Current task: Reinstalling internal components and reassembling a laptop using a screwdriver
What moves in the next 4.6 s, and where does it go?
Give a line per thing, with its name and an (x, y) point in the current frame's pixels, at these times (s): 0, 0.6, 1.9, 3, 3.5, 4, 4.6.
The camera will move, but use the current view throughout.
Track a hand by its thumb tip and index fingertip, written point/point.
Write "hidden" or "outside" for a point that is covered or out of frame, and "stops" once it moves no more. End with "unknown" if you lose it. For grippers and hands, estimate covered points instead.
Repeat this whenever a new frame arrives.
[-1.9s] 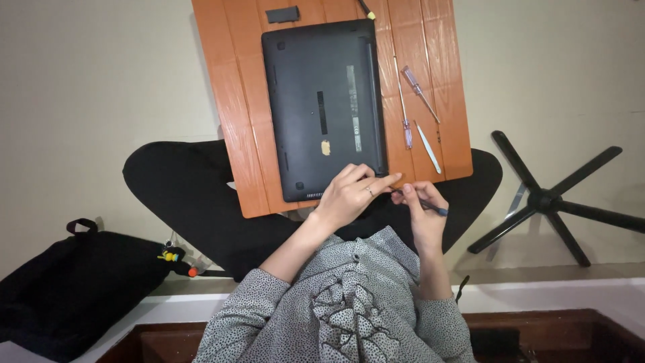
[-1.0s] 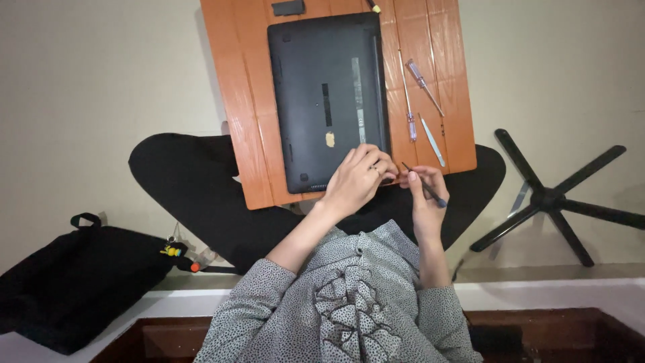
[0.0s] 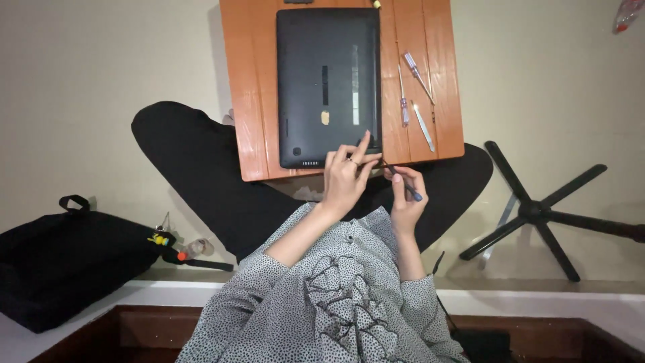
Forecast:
black laptop: (330, 88) (330, 88) (328, 83) (288, 108) (301, 105) stops
black screwdriver with blue cap: (403, 183) (403, 182) (393, 186) (396, 153) (406, 139) (418, 135) (411, 133)
left hand: (375, 161)/(370, 133) (375, 162)/(380, 141) (379, 124)/(382, 125) (373, 126)/(378, 116) (387, 123)/(389, 109) (387, 117)/(387, 102) (383, 114)/(387, 106)
right hand: (396, 173)/(397, 168) (391, 174)/(392, 168) (386, 174)/(385, 165) (385, 138)/(389, 133) (392, 127)/(398, 121) (408, 125)/(405, 123) (400, 125)/(402, 126)

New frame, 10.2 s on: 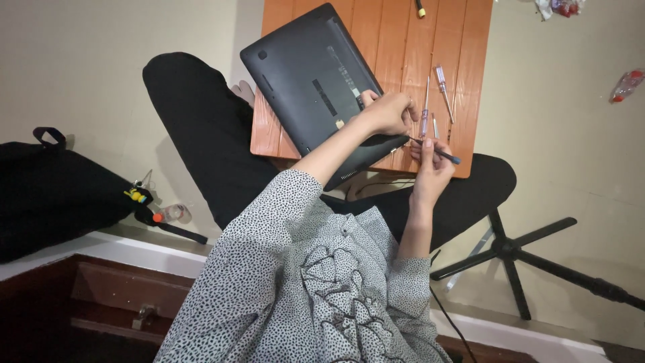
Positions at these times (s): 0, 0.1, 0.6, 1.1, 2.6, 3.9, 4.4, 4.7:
black screwdriver with blue cap: (436, 151) (436, 151) (437, 151) (438, 148) (437, 123) stops
right hand: (430, 139)/(426, 140) (431, 140)/(427, 140) (433, 140)/(428, 141) (430, 136)/(426, 139) (417, 121)/(424, 127) (418, 121)/(420, 118) (413, 125)/(424, 122) (410, 125)/(422, 122)

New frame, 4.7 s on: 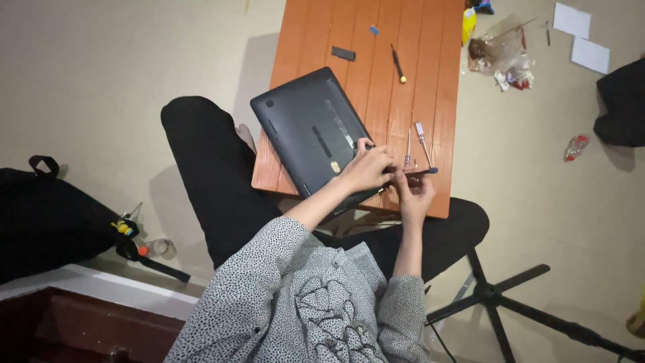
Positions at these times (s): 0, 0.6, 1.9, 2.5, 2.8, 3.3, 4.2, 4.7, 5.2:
right hand: (397, 172)/(407, 170) (403, 172)/(408, 170) (394, 175)/(398, 168) (390, 175)/(400, 171) (388, 176)/(399, 166) (391, 177)/(396, 172) (405, 177)/(410, 173) (412, 175)/(414, 173) (411, 173)/(411, 172)

